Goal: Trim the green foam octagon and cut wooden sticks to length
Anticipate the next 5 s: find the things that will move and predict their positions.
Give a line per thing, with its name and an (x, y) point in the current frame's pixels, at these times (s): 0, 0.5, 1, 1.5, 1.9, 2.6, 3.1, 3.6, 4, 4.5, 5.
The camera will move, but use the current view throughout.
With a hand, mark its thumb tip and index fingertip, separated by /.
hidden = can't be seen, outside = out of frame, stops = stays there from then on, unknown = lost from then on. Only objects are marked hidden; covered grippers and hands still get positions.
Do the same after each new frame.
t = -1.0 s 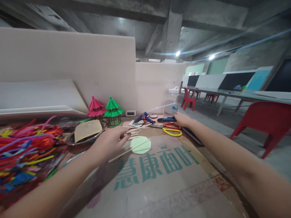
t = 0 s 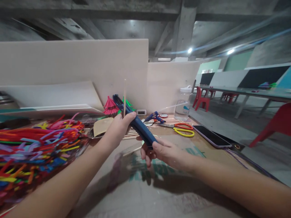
blue pipe cutter: (138, 124) (134, 122) (148, 132) (151, 128) (152, 129) (167, 114) (170, 123) (174, 123) (178, 126) (180, 129) (174, 121)
wooden stick: (125, 103) (124, 105) (148, 119) (142, 121) (151, 113) (149, 112) (153, 126) (152, 127) (153, 131) (156, 134) (152, 128)
left hand: (135, 112)/(132, 119) (136, 116)/(135, 114) (155, 129)/(150, 127) (150, 130)/(142, 144) (144, 121)/(146, 121) (133, 119)/(142, 115) (136, 124)/(148, 126) (133, 123)/(147, 125) (136, 126)/(149, 129) (141, 129)/(154, 131) (146, 131)/(148, 139)
right hand: (154, 144)/(140, 143) (154, 138)/(142, 148) (143, 150)/(144, 133) (168, 166)/(139, 161) (152, 156)/(141, 146) (168, 121)/(169, 107) (179, 120)/(175, 104) (181, 116)/(180, 110) (187, 110)/(185, 107) (187, 113)/(187, 110) (179, 118)/(180, 117)

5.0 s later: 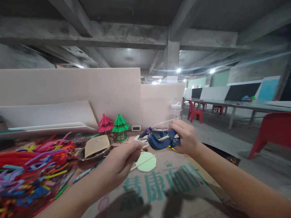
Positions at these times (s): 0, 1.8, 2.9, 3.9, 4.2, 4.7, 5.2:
blue pipe cutter: (165, 139) (150, 144) (166, 127) (174, 117) (172, 116) stops
wooden stick: (144, 147) hidden (134, 132) (161, 177) stops
right hand: (169, 136)/(169, 135) (145, 150)/(152, 158) (159, 133)/(160, 137) (170, 124)/(171, 126) stops

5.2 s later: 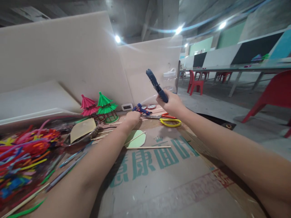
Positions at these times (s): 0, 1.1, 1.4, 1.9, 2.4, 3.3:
blue pipe cutter: (157, 87) (163, 67) (145, 95) (157, 137) (142, 125) (135, 128)
wooden stick: (134, 139) (137, 138) (138, 137) (145, 123) (135, 109) (133, 114)
right hand: (157, 100)/(158, 99) (157, 89)/(159, 91) (141, 113)/(144, 111) (158, 143)/(155, 134) (134, 144)/(138, 138) (129, 141)/(132, 141)

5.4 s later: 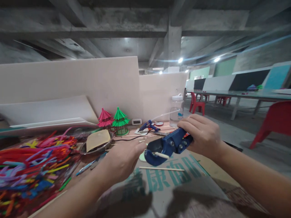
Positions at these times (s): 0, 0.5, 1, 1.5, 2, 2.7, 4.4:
blue pipe cutter: (169, 145) (164, 132) (156, 149) (160, 137) (173, 142) (175, 138) (164, 160)
wooden stick: hidden (147, 139) (131, 175) (136, 154) (153, 148) (150, 148) hidden
right hand: (176, 133)/(178, 130) (165, 140)/(166, 135) (158, 159)/(163, 159) (160, 148)/(167, 152) (172, 151)/(175, 152) (174, 148)/(178, 152) (150, 123)/(152, 121)

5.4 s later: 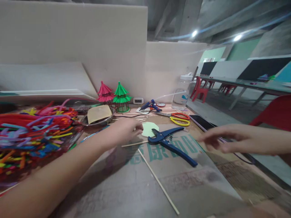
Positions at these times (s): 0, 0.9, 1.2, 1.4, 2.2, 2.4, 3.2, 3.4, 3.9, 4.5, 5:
blue pipe cutter: (162, 138) (163, 126) (183, 112) (181, 111) (177, 111) (176, 110) (180, 112) (180, 112) (155, 126) (140, 127) (169, 109)
wooden stick: (136, 144) (136, 144) (136, 144) (136, 144) (150, 138) stops
wooden stick: (158, 181) (152, 152) (150, 144) (150, 145) (150, 140) stops
wooden stick: hidden hidden hidden hidden hidden hidden hidden (133, 122) (147, 101) (135, 95) (145, 99)
right hand: (220, 150)/(203, 142) (175, 126)/(171, 122) (185, 115)/(181, 110) (184, 115)/(180, 112) (181, 117)/(178, 114) (181, 117)/(178, 113) (182, 116)/(178, 112) (182, 116)/(178, 112) (166, 131)/(159, 124) (150, 154)/(149, 114) (161, 124)/(158, 121)

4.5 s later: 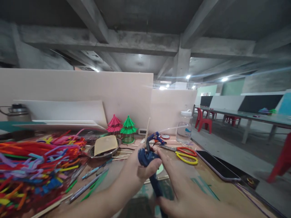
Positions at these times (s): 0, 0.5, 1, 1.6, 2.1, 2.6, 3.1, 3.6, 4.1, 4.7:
blue pipe cutter: (150, 163) (176, 145) (170, 148) (170, 149) (169, 149) (170, 147) (162, 161) (159, 157) (171, 141) (173, 142)
wooden stick: (147, 133) (155, 136) (152, 141) (153, 142) (153, 143) (153, 142) (148, 164) (151, 153) (150, 136) (152, 139)
left hand: (163, 158)/(160, 147) (144, 143)/(143, 149) (144, 146)/(140, 152) (144, 146)/(140, 152) (145, 150)/(142, 154) (144, 146)/(142, 150) (166, 167)/(163, 157) (160, 161)/(158, 151) (143, 142)/(144, 143) (145, 144)/(145, 144)
right hand: (160, 200)/(158, 150) (170, 161)/(166, 157) (168, 164)/(165, 157) (167, 162)/(169, 166) (166, 162)/(170, 166) (168, 159)/(168, 162) (171, 171)/(167, 164) (173, 166)/(168, 158) (170, 153)/(171, 157) (170, 155)/(176, 162)

